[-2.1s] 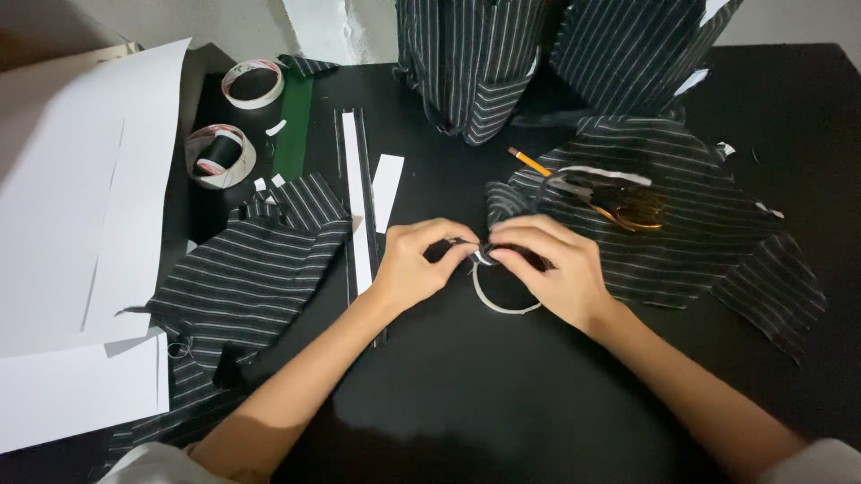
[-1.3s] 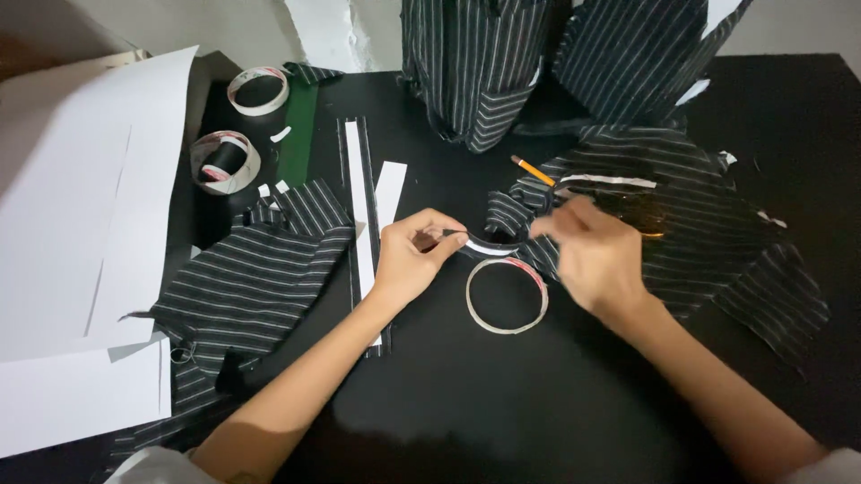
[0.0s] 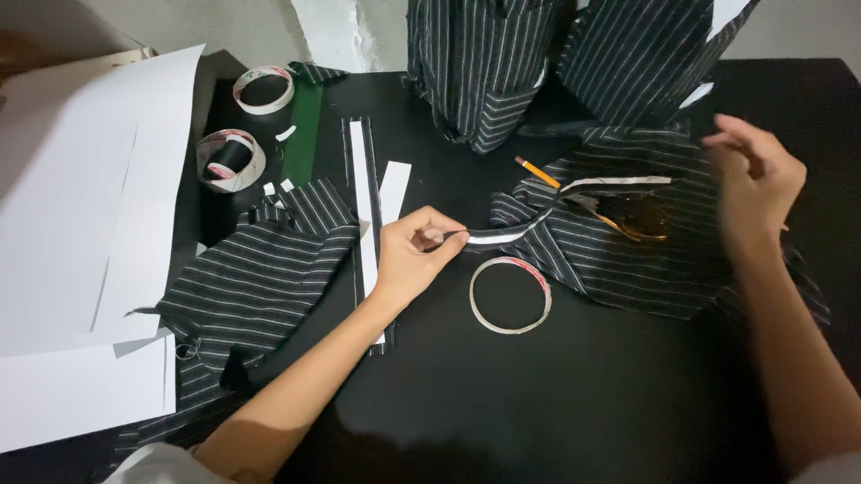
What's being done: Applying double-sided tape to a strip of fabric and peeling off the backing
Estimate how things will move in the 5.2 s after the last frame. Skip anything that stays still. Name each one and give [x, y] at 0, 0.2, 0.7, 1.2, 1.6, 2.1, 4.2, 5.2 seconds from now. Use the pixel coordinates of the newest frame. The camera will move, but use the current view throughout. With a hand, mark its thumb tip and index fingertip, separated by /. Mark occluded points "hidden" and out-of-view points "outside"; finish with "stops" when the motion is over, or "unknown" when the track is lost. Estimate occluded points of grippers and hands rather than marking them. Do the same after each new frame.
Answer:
left hand: [466, 234]/[462, 235] [467, 235]/[466, 236] [474, 251]/[475, 237] [481, 259]/[480, 239] [483, 258]/[491, 247] [481, 255]/[489, 246] [470, 251]/[476, 242] [474, 260]/[483, 250]
right hand: [727, 147]/[718, 121] [679, 137]/[666, 131] [508, 242]/[502, 243] [514, 251]/[505, 254] [512, 254]/[506, 261] [511, 256]/[509, 268] unknown

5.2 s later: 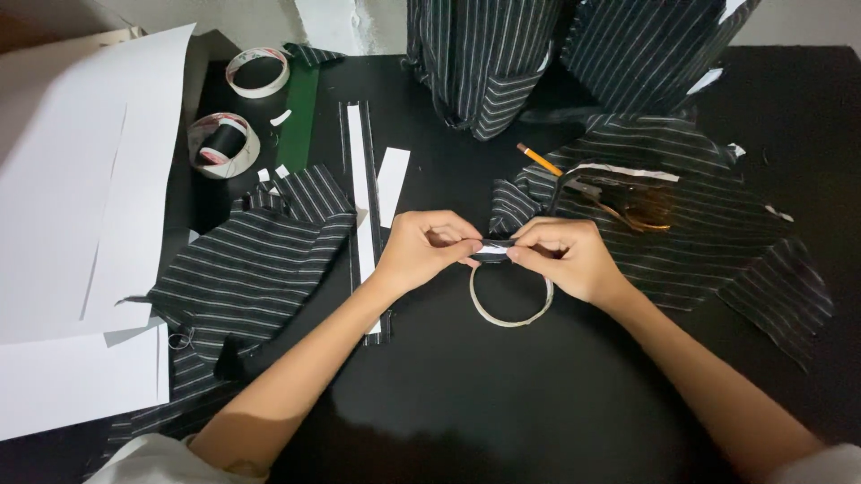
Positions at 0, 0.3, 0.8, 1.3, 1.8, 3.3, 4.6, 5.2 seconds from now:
dark fabric strip with white tape: [557, 192] [556, 191] [558, 191] [579, 193] [575, 191] [590, 200] [572, 217] [585, 206]
left hand: [476, 248]/[486, 237] [474, 247]/[483, 237] [475, 247]/[481, 239] [484, 238]/[496, 240] [479, 228]/[482, 221] [497, 238]/[499, 242] [484, 237]/[496, 245] [490, 237]/[492, 245]
right hand: [510, 256]/[516, 265] [512, 252]/[515, 263] [511, 249]/[516, 262] [510, 233]/[511, 252] [501, 238]/[505, 242] [529, 209]/[518, 213] [585, 196]/[589, 191] [741, 136]/[738, 139]

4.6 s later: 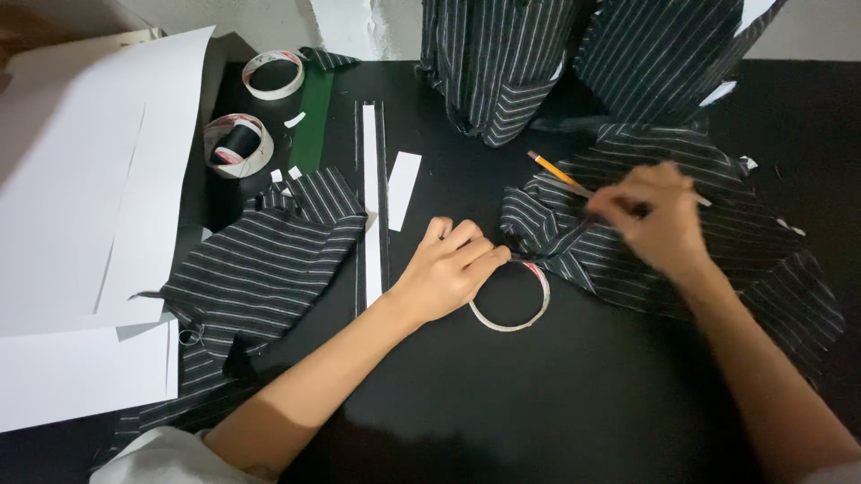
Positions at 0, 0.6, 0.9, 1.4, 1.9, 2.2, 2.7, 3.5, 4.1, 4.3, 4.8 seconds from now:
dark fabric strip with white tape: [581, 226] [595, 216] [593, 218] [590, 208] [594, 214] [596, 213] [595, 212] [582, 213] [571, 209] [568, 203] [565, 198]
right hand: [594, 205]/[598, 201] [752, 150]/[749, 153] [694, 163]/[701, 116] [534, 231]/[520, 224] [528, 243]/[515, 237] [532, 245]/[519, 242] [539, 247]/[521, 248] [534, 261]/[508, 264] [522, 259]/[502, 258] [522, 249]/[512, 248] [517, 253]/[507, 251]

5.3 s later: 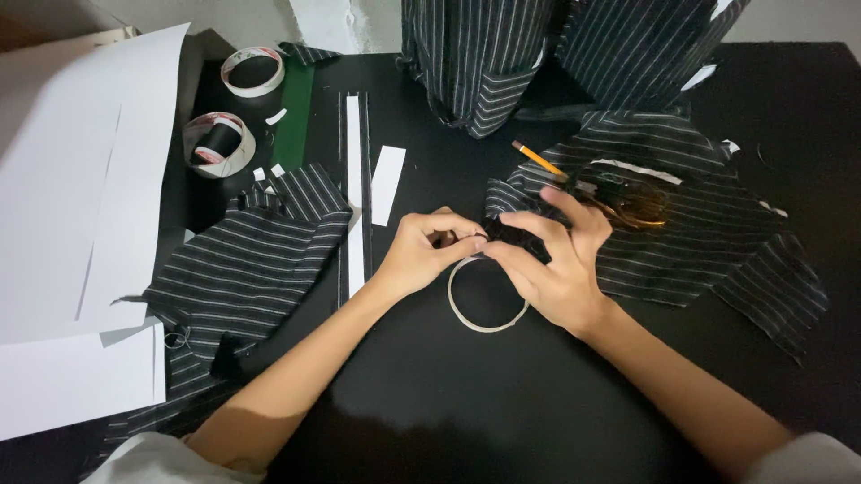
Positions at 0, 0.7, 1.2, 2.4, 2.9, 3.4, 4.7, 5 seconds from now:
dark fabric strip with white tape: [557, 187] [553, 197] [555, 194] [556, 193] [557, 202] [559, 199] [574, 198] [575, 208]
left hand: [482, 246]/[483, 234] [457, 213]/[460, 208] [463, 215]/[463, 212] [451, 209]/[456, 202] [471, 229]/[472, 218] [480, 245]/[489, 243] [471, 231]/[479, 229] [481, 237]/[487, 231]
right hand: [485, 242]/[486, 249] [527, 263]/[533, 272] [548, 299]/[550, 315] unknown

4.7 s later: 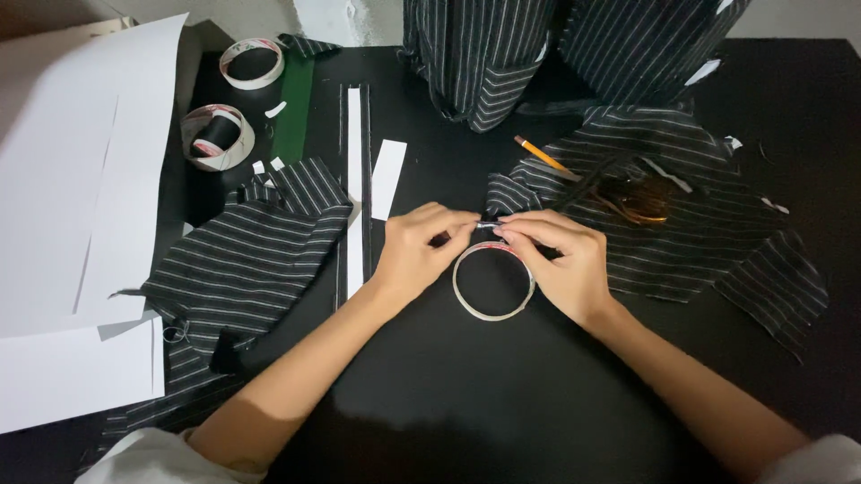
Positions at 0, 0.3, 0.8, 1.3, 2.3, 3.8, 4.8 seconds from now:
dark fabric strip with white tape: [576, 191] [576, 201] [580, 199] [581, 198] [566, 202] [549, 214] [434, 211]
left hand: [471, 224]/[480, 222] [481, 230]/[488, 224] [457, 204]/[476, 208] [486, 240]/[493, 208] [471, 220]/[468, 215] [504, 240]/[459, 120] [361, 134]/[363, 160]
right hand: [507, 232]/[498, 230] [501, 239]/[493, 237] [513, 231]/[506, 229] [516, 229]/[512, 220] [562, 189]/[547, 183] [545, 209]/[539, 198] outside

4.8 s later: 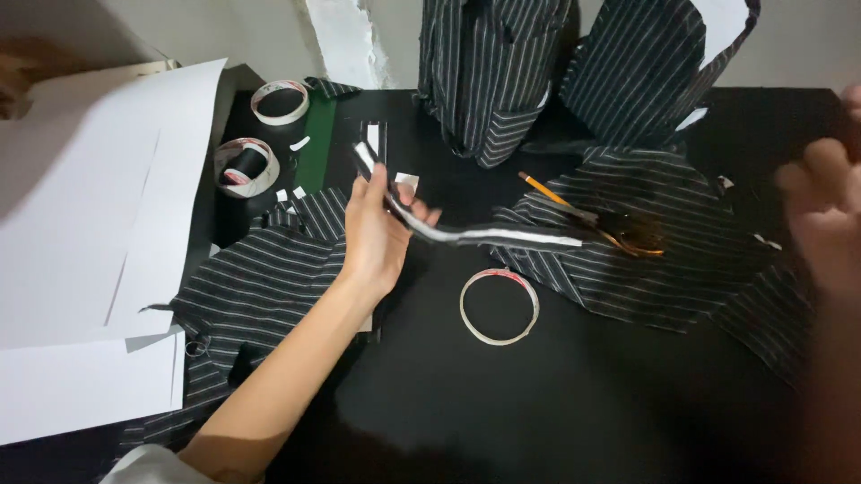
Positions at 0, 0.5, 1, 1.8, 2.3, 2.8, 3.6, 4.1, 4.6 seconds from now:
dark fabric strip with white tape: [444, 237] [397, 219] [406, 223] [474, 220] [452, 310] [465, 314] [434, 321] [483, 260] [425, 333]
left hand: [380, 167]/[381, 190] [458, 205]/[470, 194] [464, 222]/[467, 215] [375, 241]/[367, 249] [505, 252]/[523, 291] [516, 277]/[521, 300] [510, 259]/[529, 303] [487, 265]/[513, 236] [513, 273]/[540, 309]

